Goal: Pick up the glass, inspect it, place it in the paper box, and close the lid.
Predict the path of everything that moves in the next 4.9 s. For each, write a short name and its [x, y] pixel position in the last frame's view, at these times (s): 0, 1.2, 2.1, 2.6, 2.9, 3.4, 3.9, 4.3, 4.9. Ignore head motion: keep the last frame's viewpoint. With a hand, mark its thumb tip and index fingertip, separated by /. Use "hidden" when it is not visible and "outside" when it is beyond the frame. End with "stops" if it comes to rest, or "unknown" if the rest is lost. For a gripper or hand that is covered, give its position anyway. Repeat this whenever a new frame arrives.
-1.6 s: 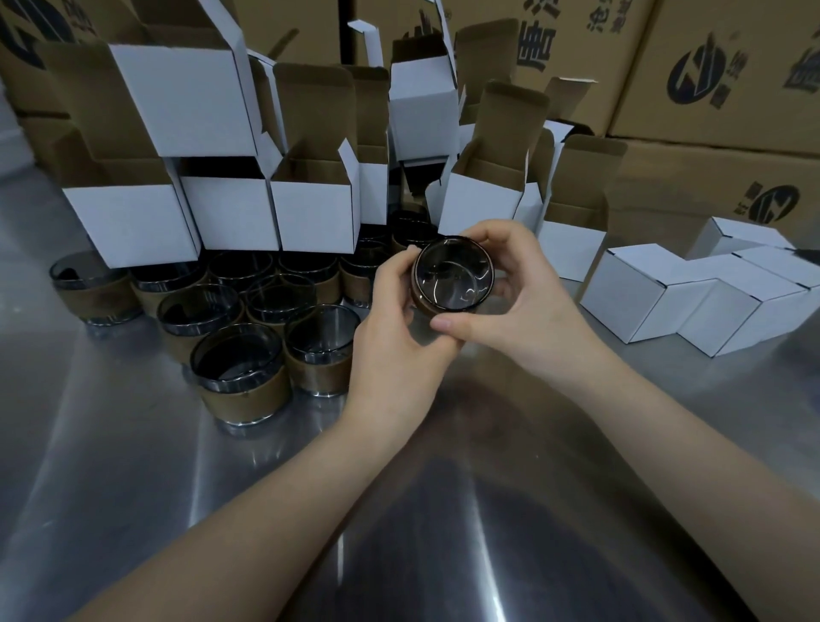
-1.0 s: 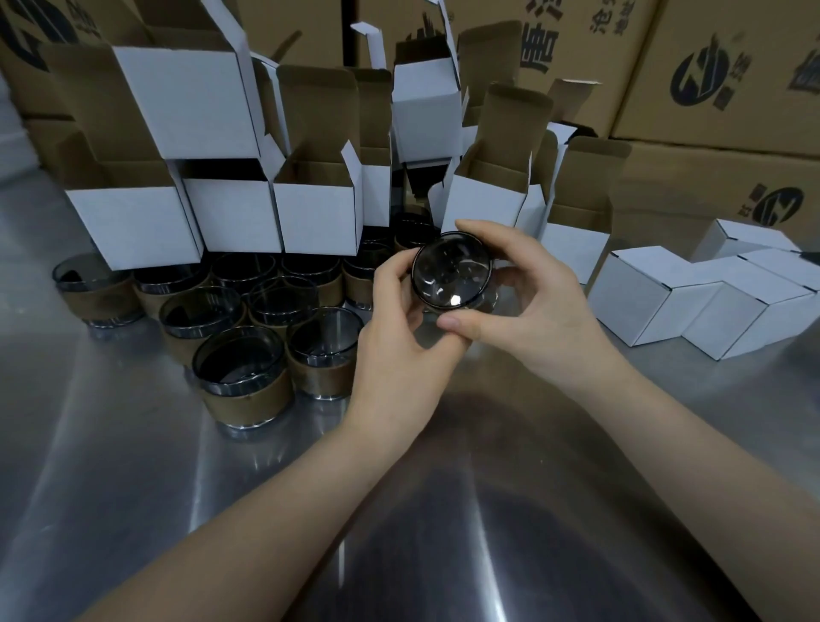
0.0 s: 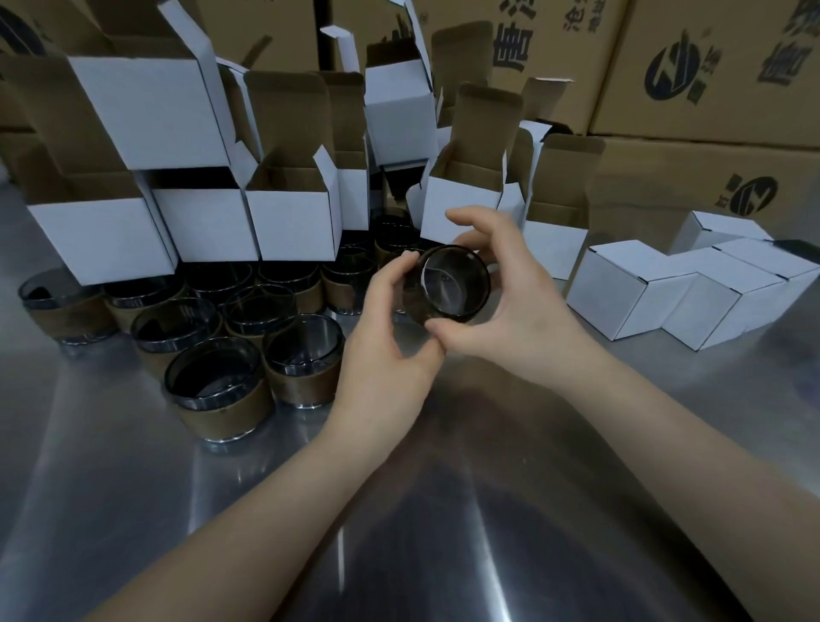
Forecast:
smoky glass cup with brown sleeve: [447, 283] [445, 275] [417, 281] [451, 271] [443, 270] [427, 283] [431, 287] [435, 299] [433, 302]
left hand: [446, 335]/[420, 258] [415, 292]/[438, 284] [410, 269]/[451, 264] [416, 310]/[417, 283] [435, 304]/[437, 279] [410, 284]/[429, 274] [408, 282]/[444, 274] [422, 290]/[427, 284] [450, 300]/[429, 279]
right hand: [428, 324]/[444, 219] [437, 315]/[423, 277] [440, 269]/[408, 290] [420, 302]/[455, 239] [433, 296]/[441, 232] [404, 317]/[421, 243] [399, 335]/[424, 232] [487, 254]/[482, 215] [485, 191]/[483, 183]

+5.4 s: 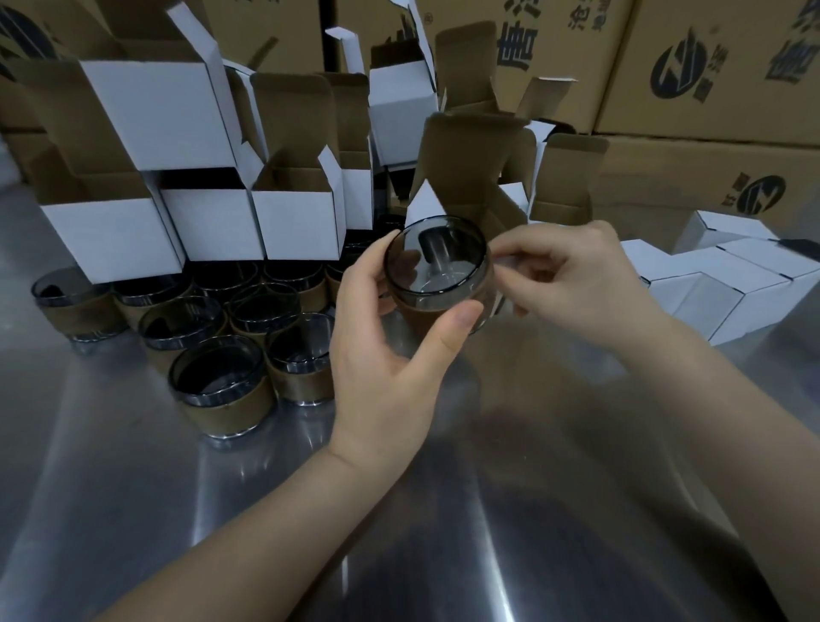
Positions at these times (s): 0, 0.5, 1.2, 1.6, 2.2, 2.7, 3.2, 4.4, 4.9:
smoky glass cup with brown sleeve: [439, 274] [441, 276] [442, 277] [439, 240] [444, 260] [439, 286] [440, 311] hidden hidden
small white paper box: [464, 231] [438, 333] [432, 336] [441, 320] [444, 326] [444, 327] [441, 327] [446, 333] [448, 333]
left hand: [465, 301]/[403, 236] [457, 294]/[406, 233] [494, 323]/[403, 230] [453, 329]/[399, 248] [463, 331]/[402, 258] [467, 335]/[414, 253] [453, 330]/[425, 255] [443, 310]/[421, 249] [435, 301]/[449, 272]
right hand: [490, 259]/[482, 260] [460, 330]/[461, 339] [435, 260]/[437, 185] [451, 195]/[458, 162] [421, 265]/[444, 204] [427, 302]/[440, 253] [438, 285]/[425, 249] [465, 267]/[458, 252] [480, 300]/[461, 264]

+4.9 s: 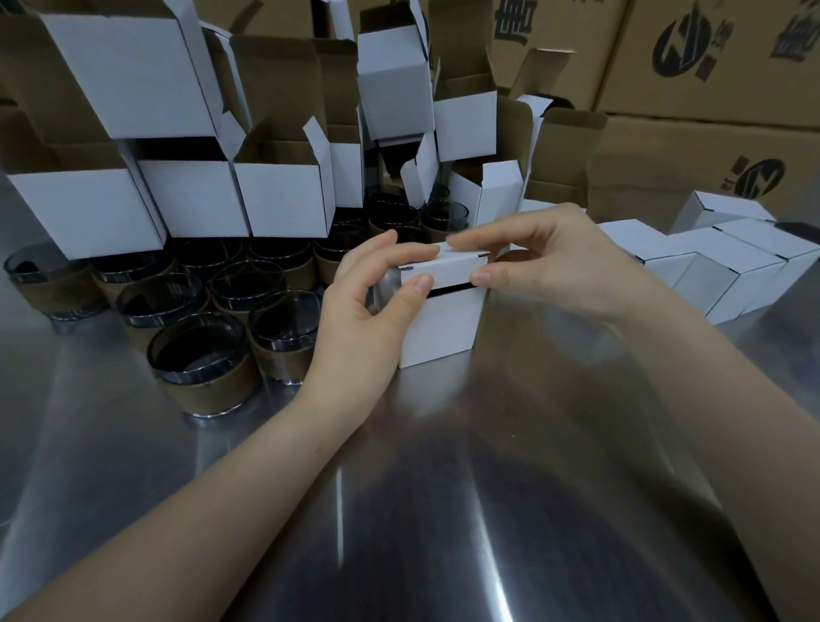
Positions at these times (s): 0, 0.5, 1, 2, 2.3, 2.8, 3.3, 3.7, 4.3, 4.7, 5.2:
small white paper box: [434, 309] [436, 307] [441, 304] [484, 295] [543, 270] [571, 267] [588, 260] stops
smoky glass cup with brown sleeve: hidden hidden hidden [397, 253] [397, 253] [397, 253] [397, 253] [405, 263] [407, 269] stops
left hand: [423, 278]/[437, 246] [430, 288]/[447, 263] [439, 306]/[446, 281] [433, 295]/[440, 267] [441, 314]/[452, 327] [450, 326]/[458, 338] [420, 317]/[436, 309] [410, 322]/[401, 270] [425, 313]/[389, 239] [430, 303]/[390, 236] [429, 308]/[391, 256]
right hand: [470, 277]/[450, 239] [475, 278]/[463, 257] [474, 282]/[459, 268] [452, 305]/[455, 249] [516, 265]/[541, 230] [562, 252]/[582, 225] [392, 271]/[423, 220] [387, 274]/[420, 242] [390, 291]/[419, 230] [400, 299]/[410, 235] [420, 311]/[411, 233]

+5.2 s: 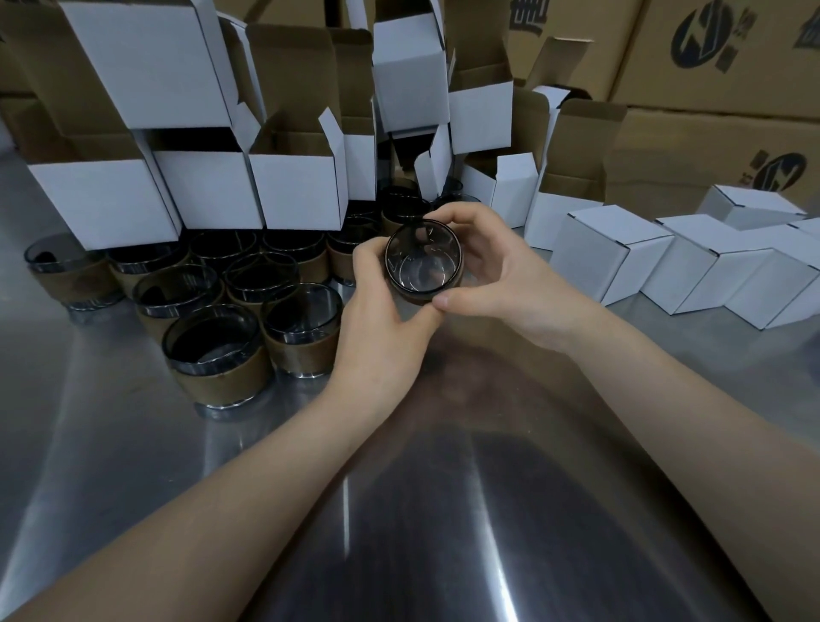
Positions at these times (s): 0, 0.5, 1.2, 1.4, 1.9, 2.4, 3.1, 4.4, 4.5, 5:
smoky glass cup with brown sleeve: [424, 260] [425, 263] [443, 268] [440, 263] [419, 241] [423, 257] [450, 230] [418, 245] [421, 243] [435, 235]
left hand: [444, 301]/[406, 249] [446, 306]/[402, 240] [465, 305]/[421, 221] [456, 307]/[418, 236] [434, 297]/[380, 234] [461, 290]/[406, 228] [429, 297]/[429, 249] [403, 246]/[436, 242] [401, 243]/[439, 242] [397, 249]/[415, 241]
right hand: [436, 304]/[428, 225] [438, 315]/[429, 230] [425, 292]/[439, 185] [415, 299]/[433, 178] [420, 287]/[433, 162] [434, 267]/[435, 187] [440, 278]/[452, 196] [453, 229]/[466, 183] [454, 224]/[439, 214] [452, 231]/[439, 220]

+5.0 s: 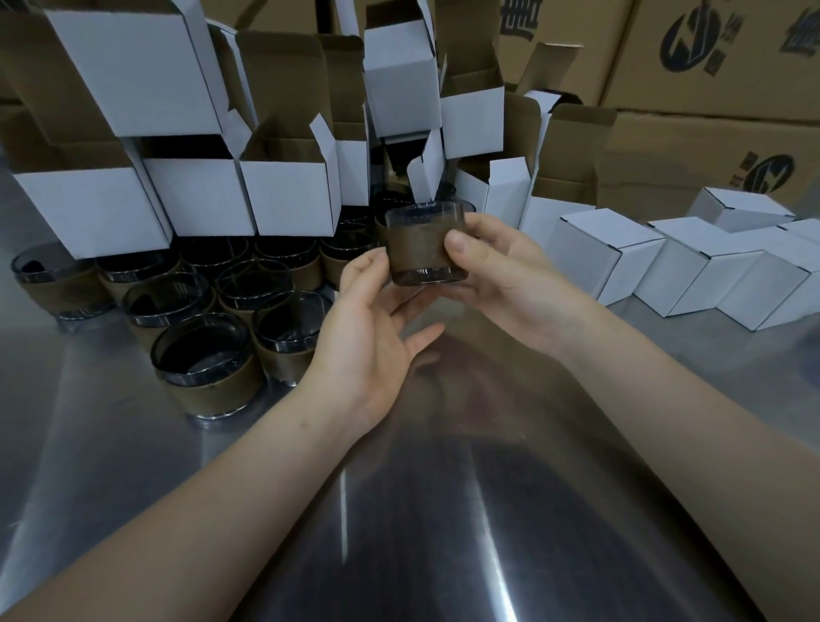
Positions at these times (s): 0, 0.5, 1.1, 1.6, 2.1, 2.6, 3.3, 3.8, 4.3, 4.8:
smoky glass cup with brown sleeve: [425, 244] [440, 245] [407, 267] [417, 275] [422, 279] [428, 266] [418, 251] [482, 217] [494, 196] [458, 228]
small white paper box: [556, 215] [556, 215] [556, 215] [562, 207] [561, 205] [516, 204] [458, 296] [435, 282] [449, 310] [453, 310]
left hand: [390, 256]/[408, 247] [406, 262]/[421, 250] [416, 262]/[423, 249] [430, 270]/[424, 262] [446, 270]/[428, 264] [451, 270]/[428, 253] [450, 263]/[408, 233] [513, 323]/[425, 208] [473, 321]/[423, 235] [462, 315]/[406, 230]
right hand: [445, 237]/[431, 226] [408, 273]/[439, 207] [449, 253]/[421, 210] [497, 219]/[512, 178] [516, 209]/[522, 205] [534, 199]/[509, 190] [480, 205]/[468, 178] [499, 194]/[480, 149] [509, 161]/[479, 153] [453, 250]/[430, 170]

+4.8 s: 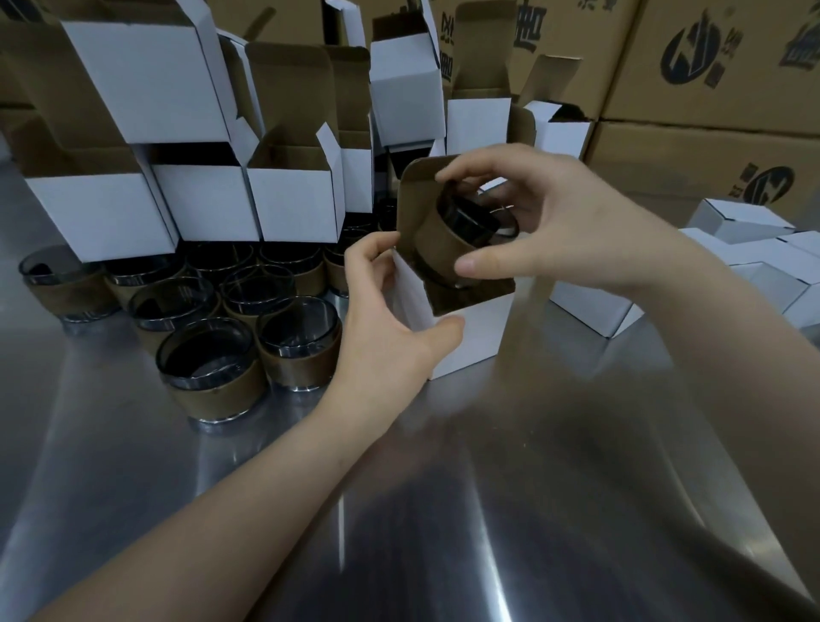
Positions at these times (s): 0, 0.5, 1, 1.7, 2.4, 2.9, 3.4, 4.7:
smoky glass cup with brown sleeve: [461, 237] [460, 267] [460, 281] [456, 291] hidden hidden hidden hidden
small white paper box: [455, 318] [458, 321] [460, 321] [463, 321] [445, 313] [442, 312] stops
left hand: [464, 323]/[409, 238] [461, 321]/[405, 245] [462, 322]/[407, 243] [469, 317]/[419, 228] [435, 280]/[429, 241] [418, 289]/[370, 205] [450, 298]/[431, 246] [434, 298]/[451, 273]
right hand: [456, 259]/[434, 181] [481, 286]/[415, 244] [479, 295]/[403, 271] [447, 306]/[446, 290] [479, 254]/[435, 234] [512, 164]/[480, 184] [474, 260]/[474, 246] [472, 276]/[467, 262]

